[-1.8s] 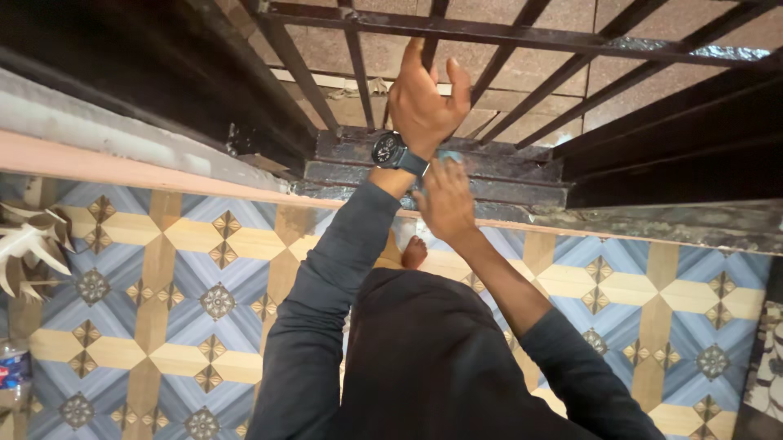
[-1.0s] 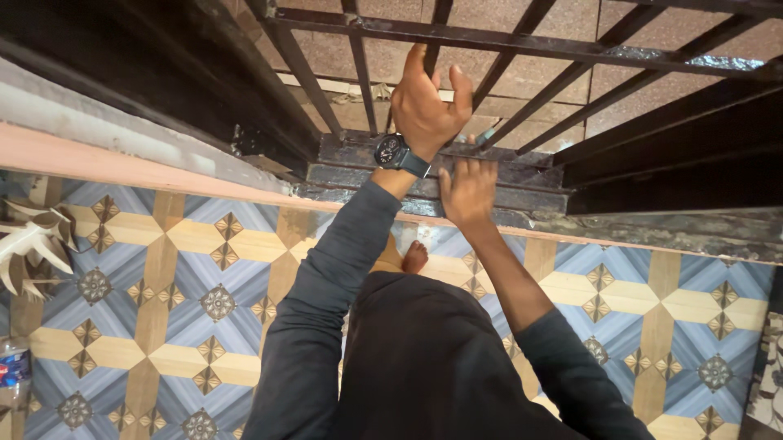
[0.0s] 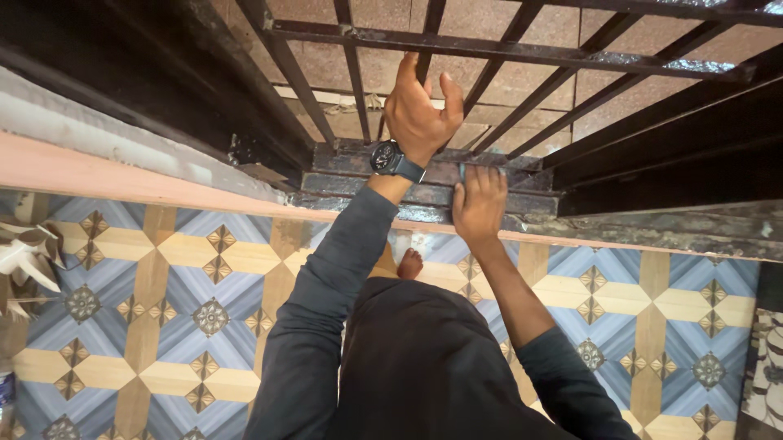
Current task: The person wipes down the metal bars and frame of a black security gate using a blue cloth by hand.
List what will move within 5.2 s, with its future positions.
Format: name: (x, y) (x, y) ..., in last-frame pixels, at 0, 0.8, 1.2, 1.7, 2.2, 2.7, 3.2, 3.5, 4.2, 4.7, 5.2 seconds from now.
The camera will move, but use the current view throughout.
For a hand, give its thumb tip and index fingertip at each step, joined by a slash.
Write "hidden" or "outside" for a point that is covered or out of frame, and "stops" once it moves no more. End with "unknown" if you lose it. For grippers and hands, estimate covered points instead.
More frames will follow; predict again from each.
blue cloth: (464, 172) (469, 144) (462, 156) (454, 169) (473, 173) (448, 170) (456, 180) (470, 176) (461, 174) (457, 168) (494, 167)
right hand: (457, 185)/(469, 163) (437, 182)/(440, 162) (463, 176)/(471, 163) (443, 185)/(458, 161) (446, 192)/(460, 166) (435, 207)/(436, 170) (467, 183)/(470, 170) (478, 183)/(482, 178) (460, 188)/(461, 170) (443, 187)/(451, 164) (484, 191)/(494, 167)

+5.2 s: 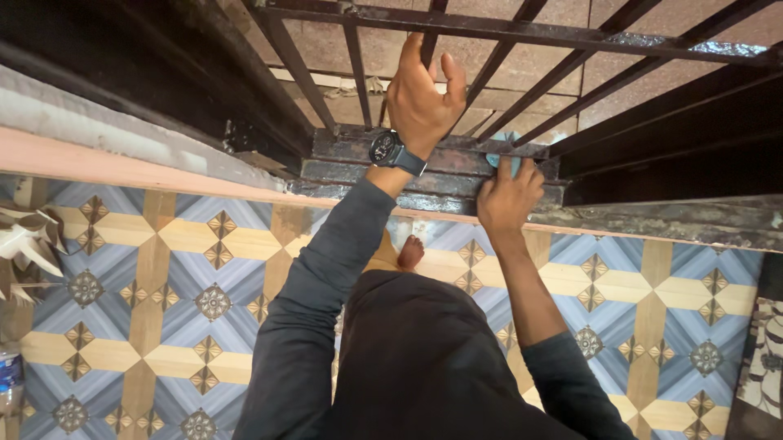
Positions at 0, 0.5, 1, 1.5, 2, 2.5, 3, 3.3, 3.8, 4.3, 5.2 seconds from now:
blue cloth: (503, 156) (513, 164) (514, 171) (515, 172) (516, 173) (526, 178) (552, 178) (545, 176) (543, 182) (537, 183) (541, 176)
left hand: (448, 53)/(417, 23) (451, 59)/(412, 29) (449, 60)/(416, 29) (451, 63)/(415, 28) (454, 64)/(423, 27) (457, 66)/(418, 29) (459, 66)/(418, 29) stops
right hand: (492, 182)/(503, 157) (509, 166)/(522, 165) (508, 172)/(526, 162) (504, 169)/(528, 157) (505, 172)/(533, 155) (516, 189)/(542, 162) (548, 188)/(570, 170) (544, 181)/(551, 162) (537, 190)/(551, 167) (538, 191)/(544, 168) (548, 175)/(561, 159)

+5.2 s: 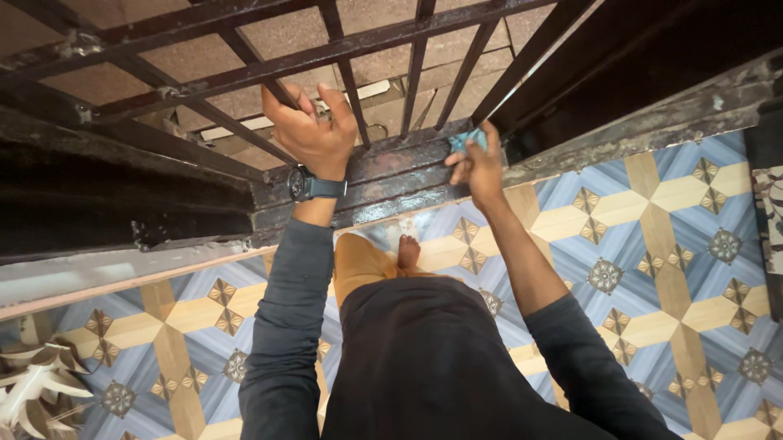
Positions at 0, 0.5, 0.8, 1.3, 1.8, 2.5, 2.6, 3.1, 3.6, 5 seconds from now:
blue cloth: (467, 142) (482, 156) (492, 144) (461, 155) (446, 149) (447, 155) (423, 162) (370, 191) (310, 179) (354, 186)
left hand: (323, 83)/(268, 70) (324, 80)/(270, 68) (323, 82)/(271, 69) (326, 81)/(276, 67) (315, 79)/(259, 68) (331, 91)/(286, 77) (323, 94)/(275, 80) (359, 203)/(332, 172) (305, 208)/(295, 184) (345, 205)/(349, 186)
right hand: (471, 139)/(480, 118) (477, 162)/(484, 144) (487, 158)/(510, 132) (449, 167)/(474, 136) (440, 164)/(453, 132) (446, 170)/(463, 137) (417, 166)/(438, 140) (374, 200)/(365, 184) (388, 136)/(399, 99) (389, 118)/(402, 105)

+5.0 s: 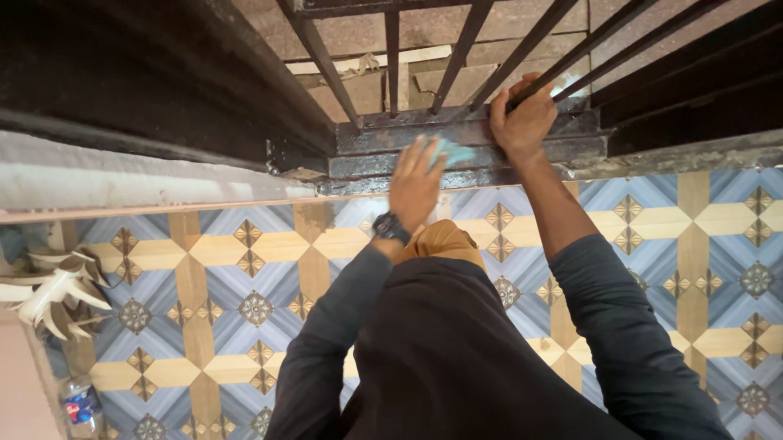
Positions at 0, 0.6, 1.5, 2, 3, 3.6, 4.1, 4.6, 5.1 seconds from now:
blue cloth: (449, 153) (443, 163) (342, 171) (346, 179) (359, 159) (390, 150) (436, 147) (447, 145) (455, 148)
left hand: (434, 171)/(445, 152) (432, 183)/(437, 161) (360, 191)/(326, 164) (365, 202)/(327, 172) (373, 182)/(346, 140) (405, 178)/(373, 138) (420, 162)/(426, 129) (439, 161)/(431, 134) (439, 160)/(447, 126)

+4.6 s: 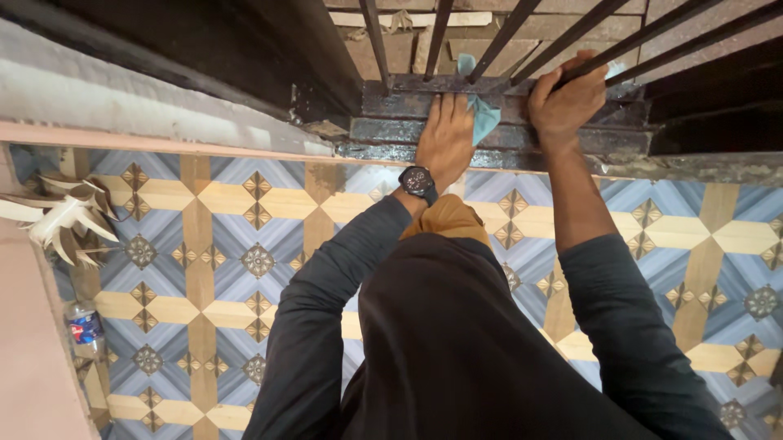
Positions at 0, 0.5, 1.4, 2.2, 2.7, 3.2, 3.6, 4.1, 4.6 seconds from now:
blue cloth: (481, 117) (489, 122) (490, 125) (490, 130) (491, 120) (507, 136) (520, 123) (522, 139) (513, 163)
left hand: (469, 133)/(466, 104) (469, 133)/(484, 96) (485, 142)/(482, 113) (489, 142)/(487, 120) (495, 127)/(480, 104) (513, 155)/(504, 114) (526, 138)/(513, 98) (510, 155)/(528, 115) (504, 146)/(505, 131)
right hand: (559, 70)/(583, 52) (558, 74)/(581, 56) (557, 79)/(578, 66) (554, 88)/(563, 82) (547, 87)/(554, 82) (541, 140)/(566, 106) (526, 165)/(560, 125) (529, 160)/(543, 134) (535, 156)/(529, 148)

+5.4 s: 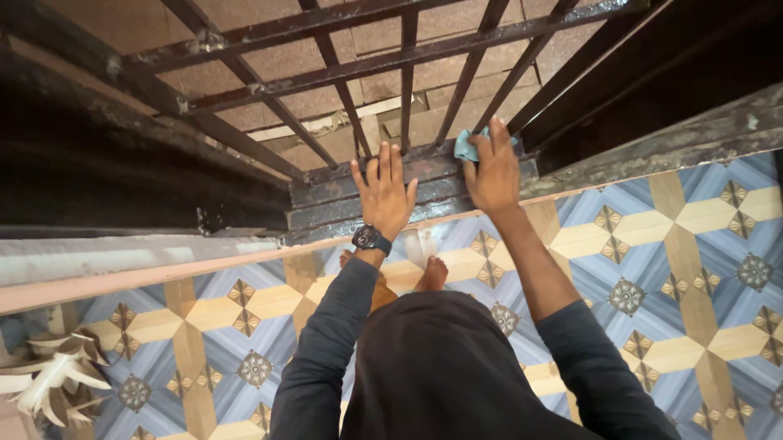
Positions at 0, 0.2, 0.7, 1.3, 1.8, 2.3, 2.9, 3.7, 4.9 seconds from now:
blue cloth: (467, 147) (470, 146) (446, 147) (448, 152) (414, 146) (379, 172) (377, 182) (345, 186) (313, 193)
left hand: (414, 179)/(392, 143) (414, 179)/(392, 143) (414, 181)/(391, 145) (413, 183)/(394, 144) (388, 200)/(367, 175) (383, 195)/(358, 172) (381, 201)/(357, 173) (379, 197)/(361, 172) (376, 194)/(358, 174)
right hand: (469, 157)/(475, 135) (476, 154)/(476, 137) (449, 160)/(453, 143) (450, 176)/(449, 159) (409, 173)/(412, 150) (392, 194)/(385, 167) (389, 201)/(377, 170) (362, 203)/(348, 174) (332, 208)/(319, 188)

